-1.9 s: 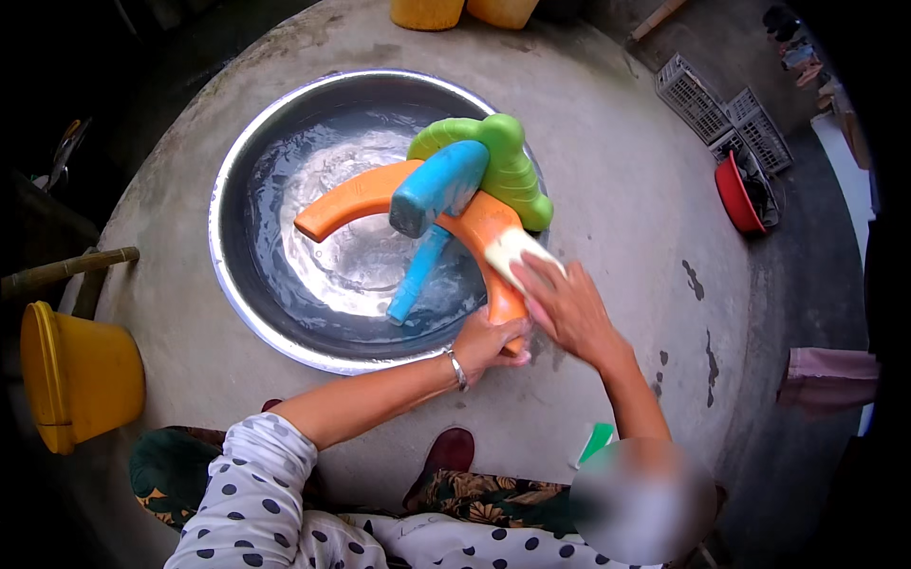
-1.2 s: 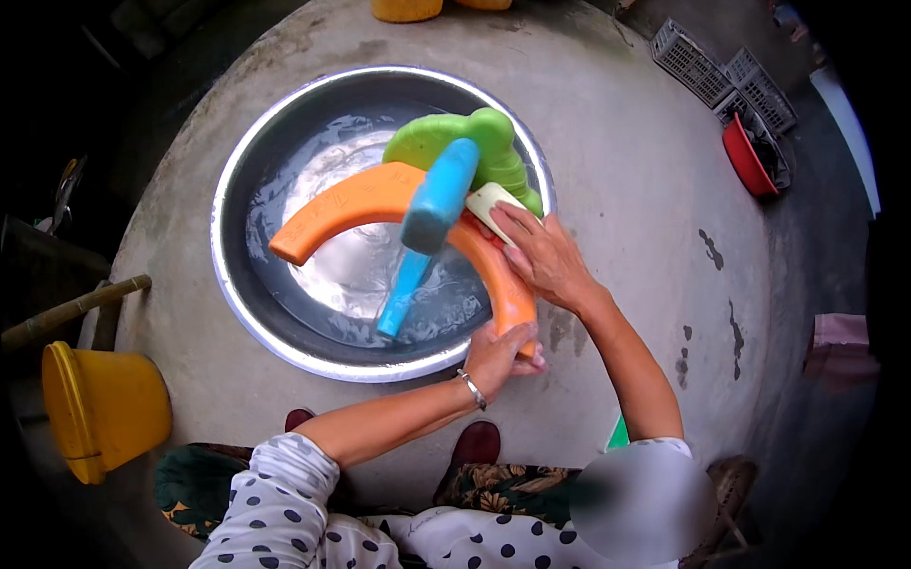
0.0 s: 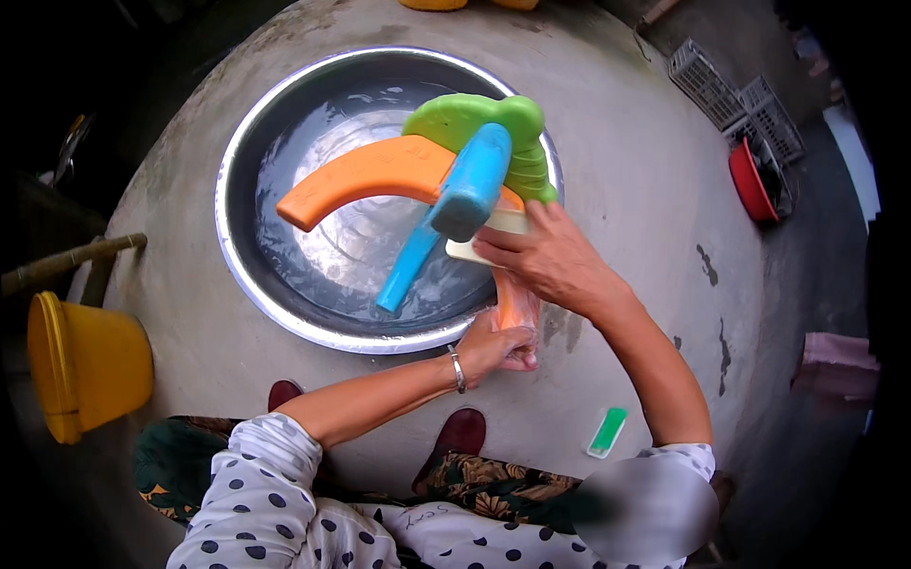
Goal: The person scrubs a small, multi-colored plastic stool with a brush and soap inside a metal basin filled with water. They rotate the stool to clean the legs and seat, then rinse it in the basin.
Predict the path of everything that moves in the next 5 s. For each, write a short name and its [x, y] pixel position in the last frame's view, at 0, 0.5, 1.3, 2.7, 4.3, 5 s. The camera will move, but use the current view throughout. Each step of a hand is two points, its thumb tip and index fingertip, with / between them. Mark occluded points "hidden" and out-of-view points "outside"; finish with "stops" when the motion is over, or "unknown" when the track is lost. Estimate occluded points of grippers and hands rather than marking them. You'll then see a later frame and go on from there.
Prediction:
multi-colored plastic stool: [448, 185] [464, 181] [466, 189] [434, 171] [397, 163] [452, 182]
white scrub brush with red bristles: [487, 238] [483, 257] [507, 325] [513, 259] [482, 184] [464, 209]
left hand: [534, 334]/[532, 330] [544, 345]/[539, 345] [541, 341]/[544, 327] [467, 230]/[480, 245] [421, 218]/[450, 230] [536, 304]/[539, 303]
right hand: [517, 268]/[495, 251] [514, 295]/[487, 279] [533, 363]/[505, 337] [510, 296]/[514, 254] [489, 232]/[490, 184] [509, 247]/[473, 228]

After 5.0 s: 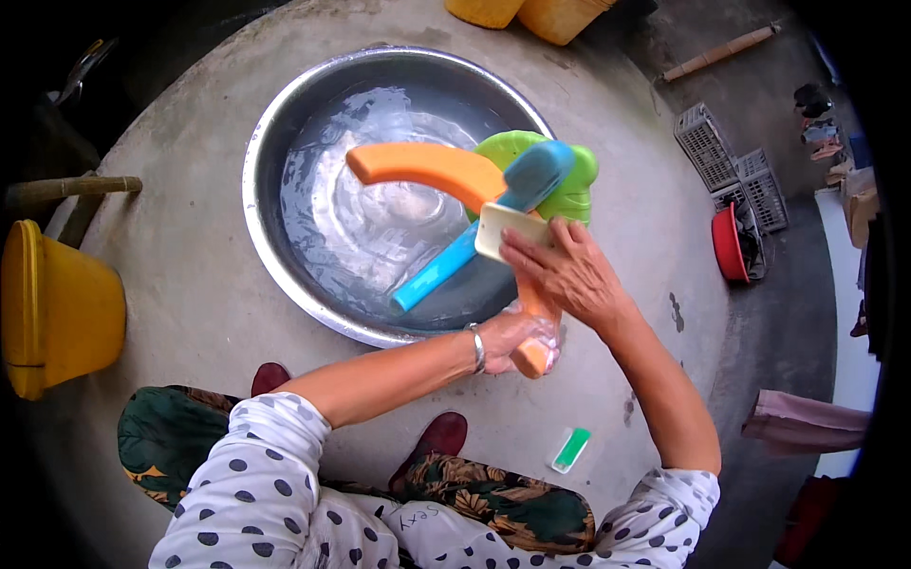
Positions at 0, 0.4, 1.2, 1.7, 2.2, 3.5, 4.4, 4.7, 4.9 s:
multi-colored plastic stool: [498, 206] [527, 202] [431, 185] [430, 167] [435, 203] [427, 179] [424, 174] [417, 170] [415, 167]
white scrub brush with red bristles: [512, 235] [535, 189] [468, 177] [479, 167] [490, 183] [357, 178] [430, 161] stops
left hand: [552, 328]/[554, 327] [541, 330]/[539, 319] [450, 257]/[433, 271] [398, 159]/[399, 132] [407, 216]/[404, 184] [359, 216]/[337, 166] [372, 208]/[363, 166] [374, 235]/[374, 183] [324, 162]/[303, 104]
right hand: [544, 276]/[517, 253] [556, 241]/[540, 203] [483, 210]/[466, 174] [470, 211]/[464, 169] [511, 215]/[496, 180] [358, 220]/[369, 168] [418, 199]/[426, 158] [423, 193]/[421, 154] [432, 191]/[423, 154]

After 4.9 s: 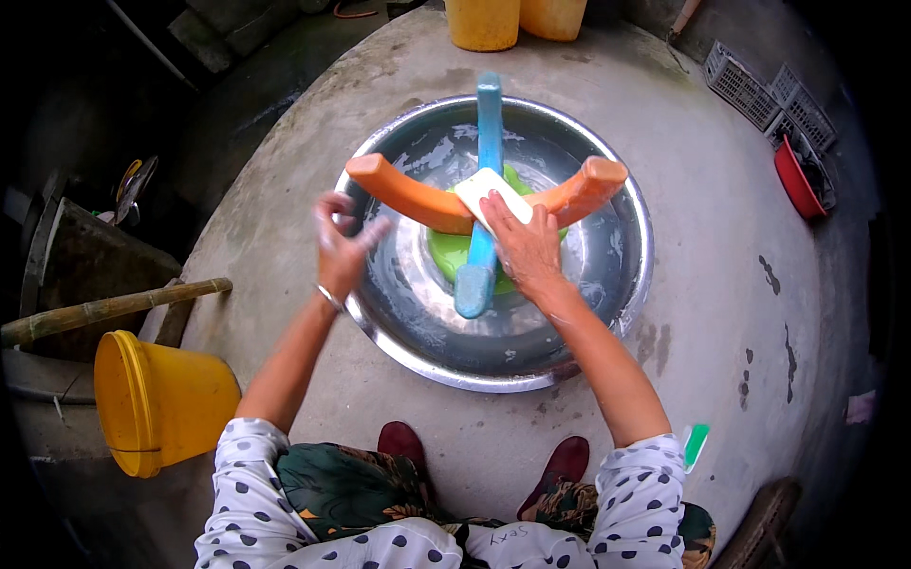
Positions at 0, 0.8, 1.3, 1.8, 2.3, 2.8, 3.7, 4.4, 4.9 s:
multi-colored plastic stool: [484, 216] [499, 212] [501, 222] [493, 235] [471, 223] [448, 243] [464, 252] [466, 245] [467, 213]
white scrub brush with red bristles: [494, 202] [425, 212] [502, 214] [490, 219] [503, 204] [537, 153] [552, 167] [508, 214] [570, 244]
left hand: [400, 237]/[362, 189] [431, 245]/[406, 208] [446, 256]/[427, 228] [458, 262]/[434, 227] [459, 258]/[441, 227] [442, 265]/[432, 237] [453, 264]/[443, 237] [437, 262]/[416, 230] [438, 237]/[420, 215]
right hand: [507, 234]/[488, 202] [436, 258]/[436, 205] [497, 252]/[497, 212] [491, 249]/[492, 213] [500, 235]/[502, 199] [567, 170]/[527, 151] [573, 195]/[550, 164] [528, 246]/[509, 207] [558, 261]/[559, 232]

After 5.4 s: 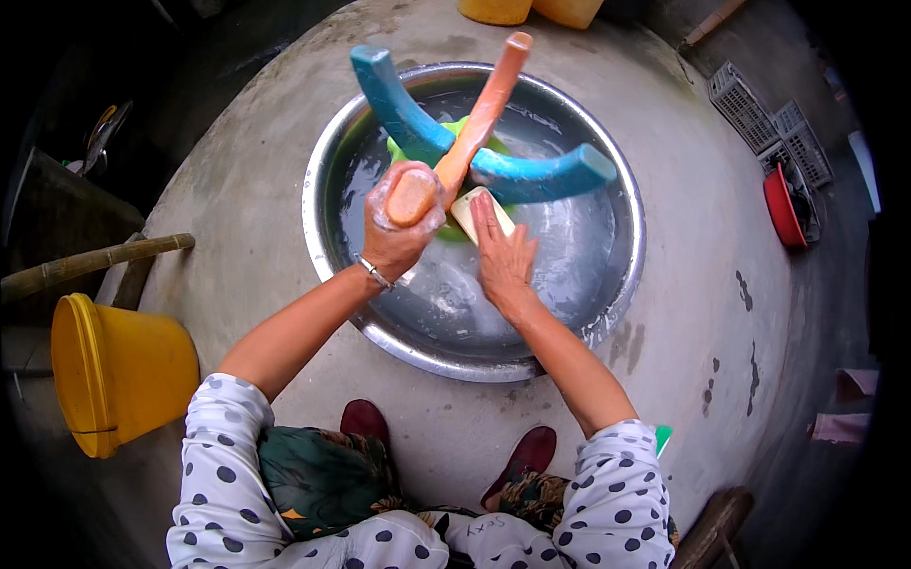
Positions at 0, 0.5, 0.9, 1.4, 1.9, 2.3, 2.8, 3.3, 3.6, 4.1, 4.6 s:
multi-colored plastic stool: [458, 159] [462, 145] [456, 134] [477, 126] [475, 127] [468, 135] [461, 145] [476, 150] [515, 154] [500, 159] [487, 157]
white scrub brush with red bristles: [484, 218] [548, 254] [558, 225] [574, 189] [589, 150] [602, 148] [594, 168] [579, 201] [579, 210] [610, 206] [601, 198]
left hand: [442, 207]/[433, 180] [465, 219]/[447, 153] [430, 176]/[381, 170] [441, 162]/[438, 151] [472, 162]/[472, 161] [477, 174]/[474, 171] [480, 188]/[481, 188] [453, 179]/[438, 148] [491, 187]/[492, 135] [517, 209]/[523, 160] [502, 180]/[494, 145]
right hand: [491, 251]/[477, 204] [531, 258]/[542, 241] [542, 245]/[543, 210] [520, 226]/[533, 196] [523, 191]/[524, 166] [527, 185]/[521, 161] [537, 201]/[526, 185] [541, 221]/[541, 209] [541, 219]/[546, 214] [509, 245]/[510, 205] [529, 233]/[528, 190]

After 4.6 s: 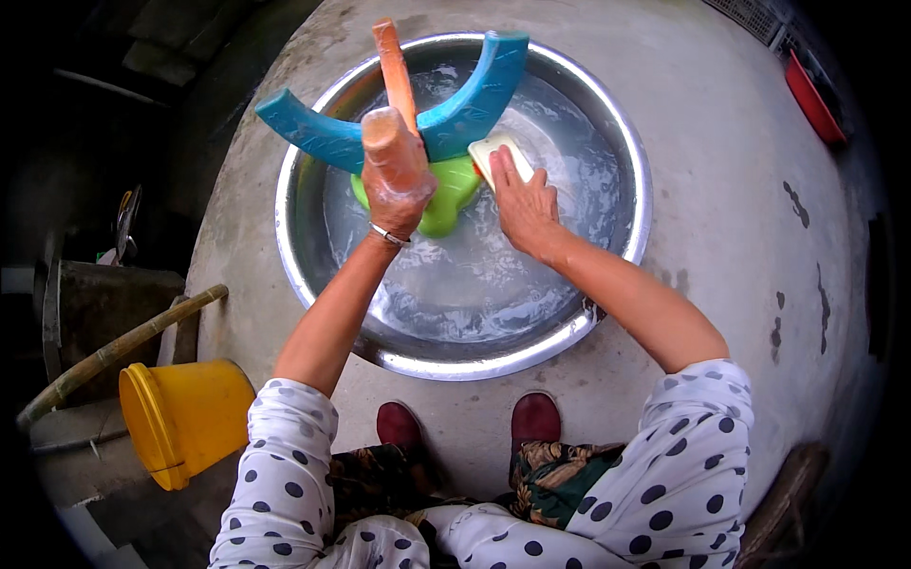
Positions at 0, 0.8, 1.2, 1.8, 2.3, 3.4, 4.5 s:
multi-colored plastic stool: [410, 149] [408, 153] [405, 139] [420, 144] [428, 139] [421, 166] [436, 171]
white scrub brush with red bristles: [501, 165] [457, 199] [481, 184] [518, 162] stops
left hand: [435, 166]/[412, 135] [428, 163]/[388, 135] [428, 167]/[389, 142] [478, 191]/[430, 155] [421, 178]/[410, 178] [393, 178]/[374, 157] [392, 189]/[405, 199]
right hand: [506, 203]/[490, 158] [476, 231]/[473, 177] [483, 188]/[511, 145] [459, 166]/[468, 172] [463, 151]/[453, 164] [473, 149]/[470, 135] [481, 160]/[471, 161]

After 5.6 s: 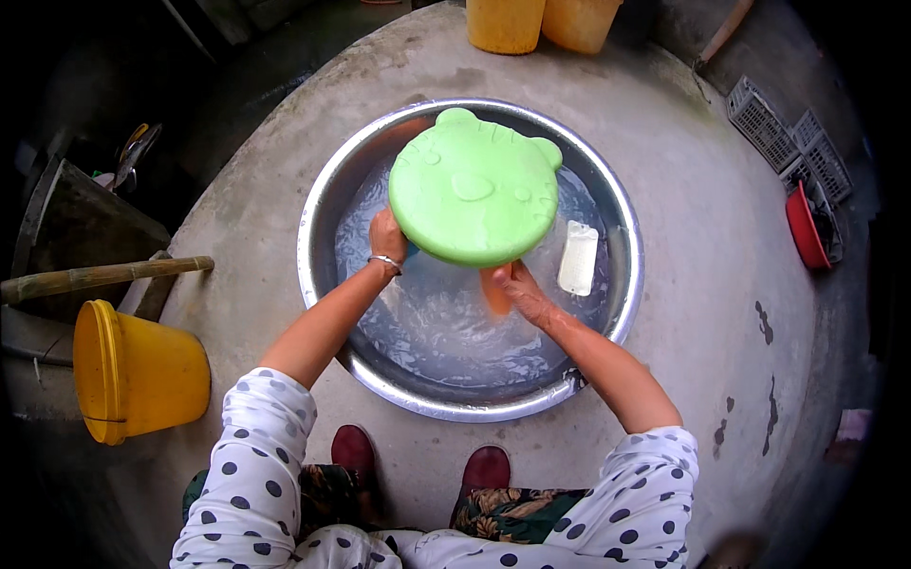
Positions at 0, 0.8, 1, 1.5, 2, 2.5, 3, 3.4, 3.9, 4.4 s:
multi-colored plastic stool: [473, 196] [478, 192] [470, 188] [471, 199] [465, 197] [478, 188] [451, 197] [454, 195] [450, 194] [481, 188]
left hand: [398, 202]/[401, 201] [482, 285]/[470, 250] [440, 268]/[439, 242] [489, 280]/[463, 237] [473, 281]/[462, 256] [459, 277]/[445, 273] [457, 247]/[454, 235] [446, 243]/[446, 235] [464, 273]/[452, 246] [447, 274]/[443, 271]
right hand: [494, 269]/[489, 238] [476, 276]/[468, 263] [530, 252]/[539, 239] [490, 263]/[482, 249] [465, 288]/[463, 283] [529, 220]/[520, 217] [480, 240]/[470, 229] [467, 274]/[467, 270] [455, 302]/[447, 297] [553, 228]/[545, 227]

